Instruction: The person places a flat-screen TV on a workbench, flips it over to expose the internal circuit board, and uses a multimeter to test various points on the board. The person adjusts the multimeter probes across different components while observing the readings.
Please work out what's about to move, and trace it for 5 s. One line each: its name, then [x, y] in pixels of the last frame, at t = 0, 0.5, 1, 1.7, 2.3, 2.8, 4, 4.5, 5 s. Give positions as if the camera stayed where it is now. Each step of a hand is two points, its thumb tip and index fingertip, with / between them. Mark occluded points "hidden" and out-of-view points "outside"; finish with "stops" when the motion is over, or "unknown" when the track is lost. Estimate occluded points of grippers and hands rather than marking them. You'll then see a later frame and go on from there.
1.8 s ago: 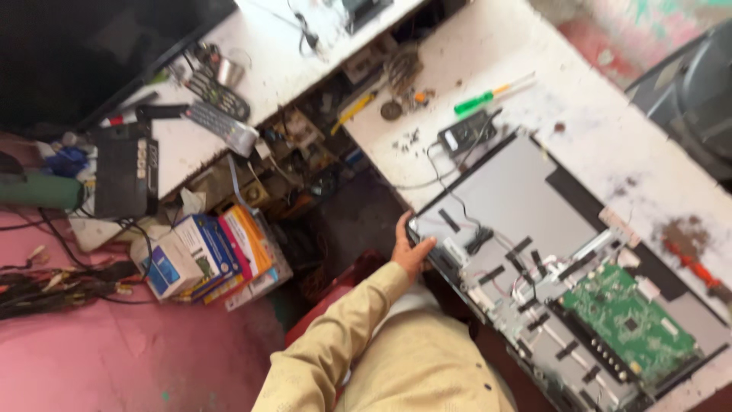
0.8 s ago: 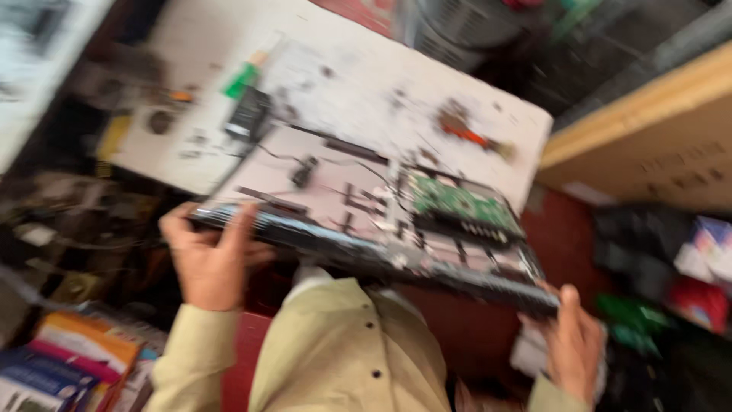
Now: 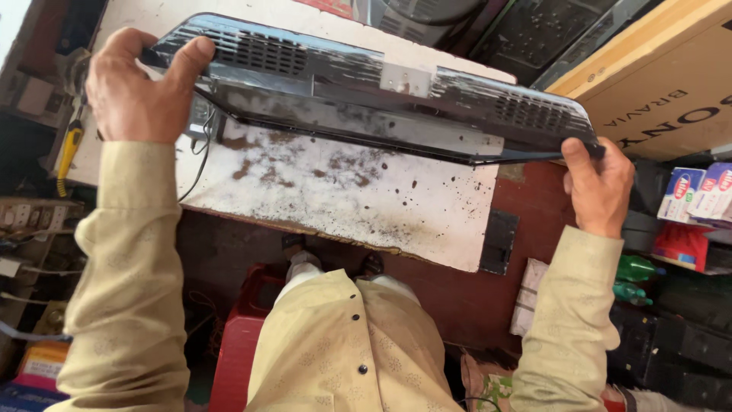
flat-screen TV with exposed circuit board: [366, 101] [345, 96] [350, 88] [346, 76] [340, 74] [347, 73] [351, 70] [350, 65] [355, 69]
left hand: [196, 55]/[153, 53] [191, 20]/[200, 18] outside outside outside outside outside outside outside
right hand: [567, 142]/[567, 153] [545, 129]/[543, 134] [544, 93]/[542, 79] [441, 143]/[474, 120] [419, 139]/[444, 115] [420, 132]/[442, 105] [351, 124]/[350, 89] [332, 109]/[325, 76] [367, 112]/[381, 81]

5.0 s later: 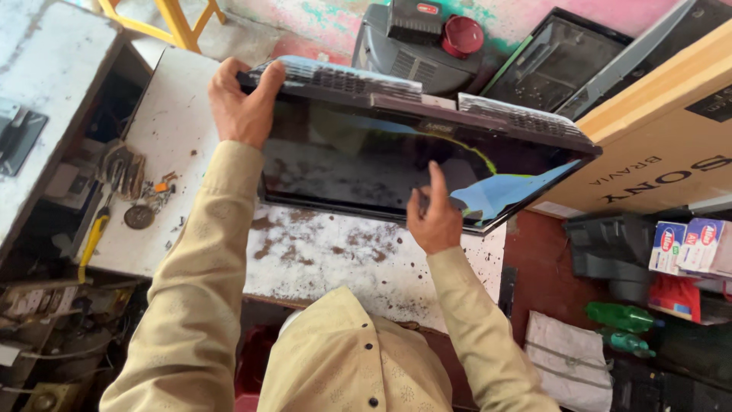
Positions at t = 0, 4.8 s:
flat-screen TV with exposed circuit board: [412, 151] [363, 158]
right hand: [419, 191]/[438, 163] [474, 226]/[481, 208]

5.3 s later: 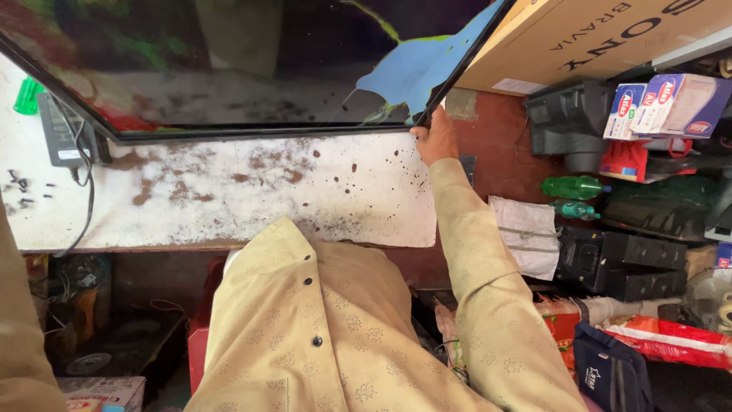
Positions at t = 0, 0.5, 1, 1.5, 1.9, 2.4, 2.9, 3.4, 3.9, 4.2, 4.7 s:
flat-screen TV with exposed circuit board: [269, 51] [266, 82] [282, 206] [297, 219] [310, 211] [302, 208] [286, 198] [277, 173] stops
right hand: [411, 121]/[423, 91] [407, 124]/[413, 108] [443, 146]/[425, 144] [436, 181]/[433, 179] [432, 174]/[444, 173] [416, 127]/[429, 137] [398, 112]/[425, 121] [430, 114]/[430, 119] [401, 320]/[384, 339] [397, 301]/[384, 312] [425, 248]/[422, 236]

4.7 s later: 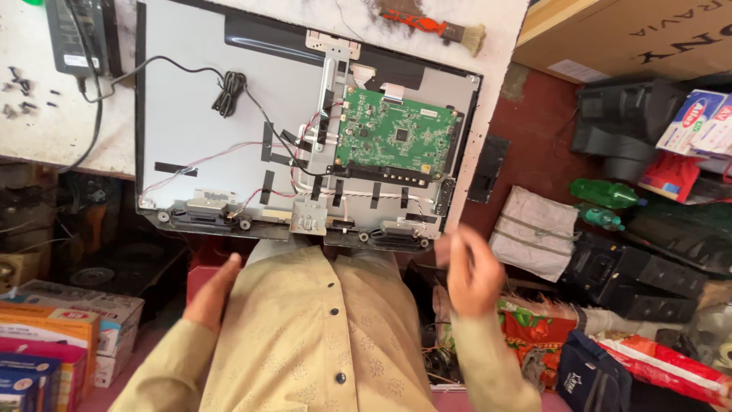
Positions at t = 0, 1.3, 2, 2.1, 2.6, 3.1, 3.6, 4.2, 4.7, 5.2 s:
flat-screen TV with exposed circuit board: [303, 132] [303, 132] [303, 132] [303, 132] [303, 132] [303, 132] [303, 132] [303, 132] [303, 132] [321, 131]
left hand: [238, 251]/[262, 264] [210, 277]/[214, 276] [205, 269]/[209, 270] [205, 267]/[208, 269] [205, 269]/[208, 270] [206, 269]/[209, 271] [197, 265]/[201, 263] [118, 227]/[124, 234] [70, 125]/[68, 114] outside
right hand: [447, 243]/[446, 228] [363, 182]/[406, 128] [361, 180]/[406, 123] [360, 182]/[406, 124] [357, 184]/[405, 125] [354, 184]/[404, 124] [355, 184]/[404, 128] [355, 179]/[403, 128] [362, 161]/[405, 126] [476, 72]/[496, 77]

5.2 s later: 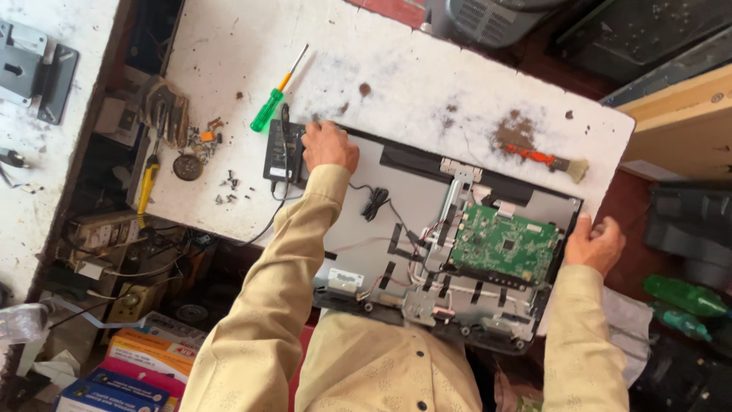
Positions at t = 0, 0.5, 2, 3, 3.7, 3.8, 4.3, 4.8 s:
left hand: [345, 130]/[334, 126] [336, 97]/[337, 110] [350, 138]/[345, 124] [383, 143]/[376, 125] unknown
right hand: [581, 203]/[598, 206] [629, 193]/[603, 200] [608, 204]/[609, 202] [553, 198]/[570, 189] [544, 193]/[558, 180] [546, 194]/[558, 179] [605, 337]/[604, 354] [481, 396]/[463, 397]

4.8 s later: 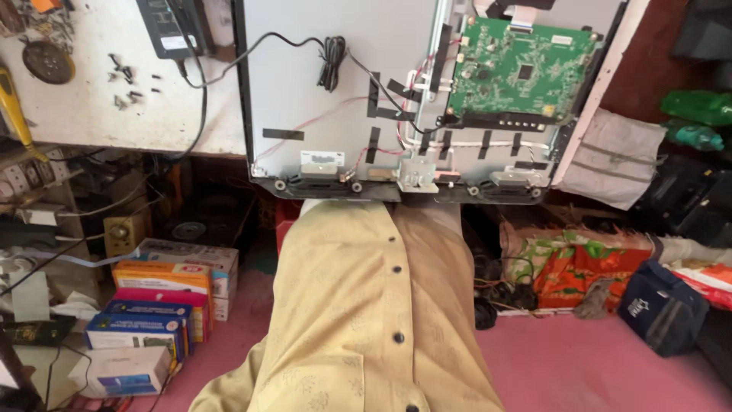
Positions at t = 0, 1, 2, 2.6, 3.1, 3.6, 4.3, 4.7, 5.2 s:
yellow and black analog multimeter with leads: hidden [339, 267] [339, 267] [339, 267] [346, 263] [345, 280] [382, 341] [434, 358] [347, 393]
left hand: [311, 255]/[315, 276] [328, 270]/[304, 268] [356, 249]/[376, 235] [377, 274]/[371, 287] [317, 262]/[331, 256] [325, 260]/[316, 283] [352, 345]/[307, 295] [420, 344]/[379, 284] [280, 375]/[251, 332]
right hand: [490, 243]/[472, 247] [527, 198]/[509, 194] [527, 231]/[503, 229] [548, 212]/[545, 206] [545, 226]/[547, 219] [547, 231]/[550, 218] [425, 335]/[376, 265] [436, 311]/[419, 292] [473, 322]/[460, 292]

